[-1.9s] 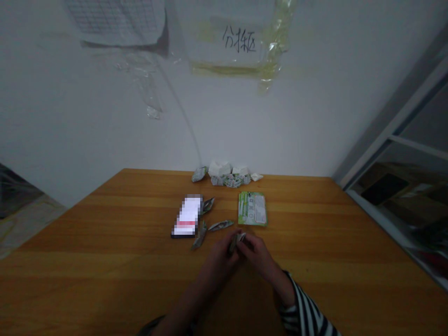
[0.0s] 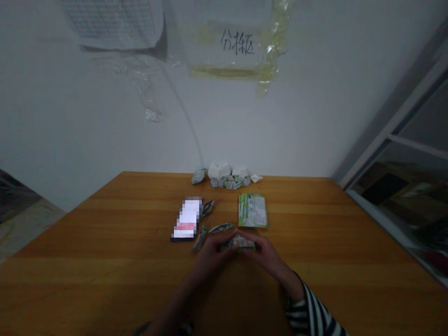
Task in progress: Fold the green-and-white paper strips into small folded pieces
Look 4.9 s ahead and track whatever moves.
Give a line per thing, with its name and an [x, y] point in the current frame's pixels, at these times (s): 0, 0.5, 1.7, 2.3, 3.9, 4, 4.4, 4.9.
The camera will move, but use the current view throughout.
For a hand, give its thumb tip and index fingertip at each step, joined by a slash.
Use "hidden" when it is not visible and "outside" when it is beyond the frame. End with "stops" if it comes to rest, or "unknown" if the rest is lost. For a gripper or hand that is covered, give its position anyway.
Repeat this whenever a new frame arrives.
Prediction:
green-and-white folded paper boat: [239, 243] [238, 244] [236, 239] [238, 241] [238, 250] [239, 251] [240, 252] [242, 243]
left hand: [238, 246]/[241, 233] [236, 248]/[239, 236] [231, 240]/[235, 234] [232, 246]/[236, 239] [233, 255]/[241, 253] [230, 257]/[240, 250] [234, 243]/[242, 253] [234, 250]/[238, 257]
right hand: [243, 251]/[238, 232] [241, 255]/[237, 233] [241, 247]/[240, 236] [248, 244]/[243, 241] [243, 250]/[241, 248] [245, 249]/[241, 249] [250, 246]/[244, 249] [243, 250]/[239, 241]

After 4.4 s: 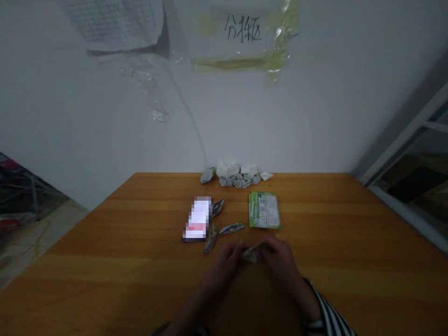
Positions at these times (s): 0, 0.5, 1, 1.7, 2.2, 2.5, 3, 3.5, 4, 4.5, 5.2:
green-and-white folded paper boat: [252, 254] [254, 245] [254, 261] [255, 259] [248, 250] [248, 244] [244, 254] [244, 248] [248, 246] [248, 249] [252, 246]
left hand: [246, 245]/[254, 255] [246, 252]/[250, 259] [252, 254]/[261, 266] [253, 256]/[263, 263] [245, 251]/[253, 239] [247, 248]/[249, 234] [246, 240]/[245, 244] [242, 237]/[244, 240] [252, 253]/[256, 249] [243, 246]/[251, 237] [248, 250]/[253, 230]
right hand: [262, 248]/[256, 251] [255, 253]/[251, 242] [259, 249]/[256, 253] [259, 248]/[256, 251] [255, 252]/[248, 238] [259, 245]/[251, 244] [246, 251]/[250, 242] [246, 254]/[247, 239] [253, 250]/[251, 240] [258, 246]/[250, 244] [255, 242]/[256, 242]

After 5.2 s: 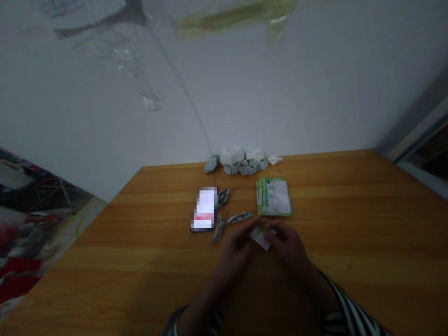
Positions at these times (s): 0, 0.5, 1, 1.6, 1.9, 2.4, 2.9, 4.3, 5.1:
left hand: [256, 241]/[260, 221] [252, 232]/[253, 232] [256, 232]/[259, 247] [254, 241]/[262, 238] [257, 242]/[268, 237] [253, 239]/[255, 234] [253, 226]/[251, 218] [247, 234]/[253, 235] [255, 240]/[259, 231]
right hand: [264, 232]/[265, 232] [260, 239]/[256, 229] [266, 233]/[264, 234] [268, 237]/[262, 235] [267, 237]/[262, 232] [267, 237]/[264, 235] [263, 227]/[267, 223] [266, 235]/[262, 235] [257, 240]/[248, 224]

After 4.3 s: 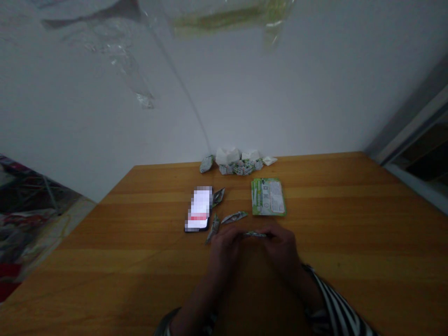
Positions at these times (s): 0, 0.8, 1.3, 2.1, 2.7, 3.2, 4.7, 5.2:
green-and-white folded paper boat: [255, 234] [248, 234] [249, 232] [244, 230] [251, 234] [251, 230] [255, 233] [253, 236]
left hand: [241, 234]/[248, 235] [249, 240]/[254, 230] [245, 237]/[252, 222] [247, 228]/[247, 229] [252, 234]/[259, 231] [242, 225]/[246, 226] [251, 234]/[249, 222] [258, 241]/[259, 241]
right hand: [260, 235]/[256, 235] [252, 239]/[243, 224] [252, 240]/[249, 224] [254, 235]/[249, 232] [254, 230]/[251, 227] [259, 225]/[259, 227] [260, 227]/[261, 221] [254, 233]/[250, 222]

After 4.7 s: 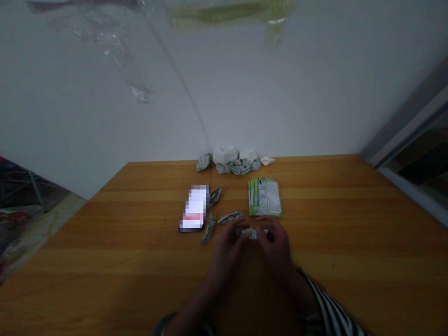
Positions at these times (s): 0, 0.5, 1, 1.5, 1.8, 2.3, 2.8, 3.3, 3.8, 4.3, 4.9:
green-and-white folded paper boat: [251, 233] [249, 237] [234, 224] [239, 224] hidden hidden hidden hidden hidden hidden hidden
green-and-white printed paper sheet: hidden hidden [263, 196] [264, 198] [264, 199] [241, 228] [246, 241] [239, 241] [253, 229] [251, 232] [250, 232]
left hand: [248, 234]/[246, 223] [254, 242]/[256, 242] [232, 223]/[224, 203] [239, 231]/[244, 215] [245, 235]/[251, 221] [233, 220]/[244, 222] [240, 232]/[242, 220] [238, 227]/[238, 232] [238, 227]/[244, 218] [240, 226]/[243, 213] [238, 224]/[242, 214]
right hand: [257, 228]/[258, 222] [251, 234]/[246, 222] [270, 216]/[265, 205] [275, 219]/[263, 207] [274, 215]/[270, 211] [258, 252]/[244, 250] [261, 244]/[253, 246] [257, 254]/[247, 252] [261, 227]/[262, 221] [257, 229]/[257, 226] [256, 229]/[257, 228]

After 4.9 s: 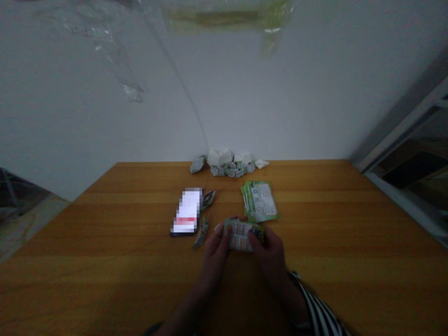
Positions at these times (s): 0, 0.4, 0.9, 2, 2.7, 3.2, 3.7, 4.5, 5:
green-and-white printed paper sheet: [244, 236] [242, 243] [242, 250] [263, 234] [245, 227] [246, 231] [242, 231] [249, 253] [250, 247]
left hand: [231, 229]/[235, 218] [235, 235]/[240, 226] [235, 233]/[239, 244] [241, 239]/[247, 247] [235, 238]/[236, 220] [240, 235]/[239, 236] [235, 231]/[227, 226] [245, 242]/[248, 241] [243, 241]/[237, 244]
right hand: [249, 233]/[250, 232] [249, 237]/[249, 234] [250, 243]/[250, 258] [271, 224]/[264, 229] [257, 238]/[251, 236] [253, 236]/[257, 245] [249, 238]/[256, 247] [247, 245]/[244, 244] [255, 240]/[247, 242]

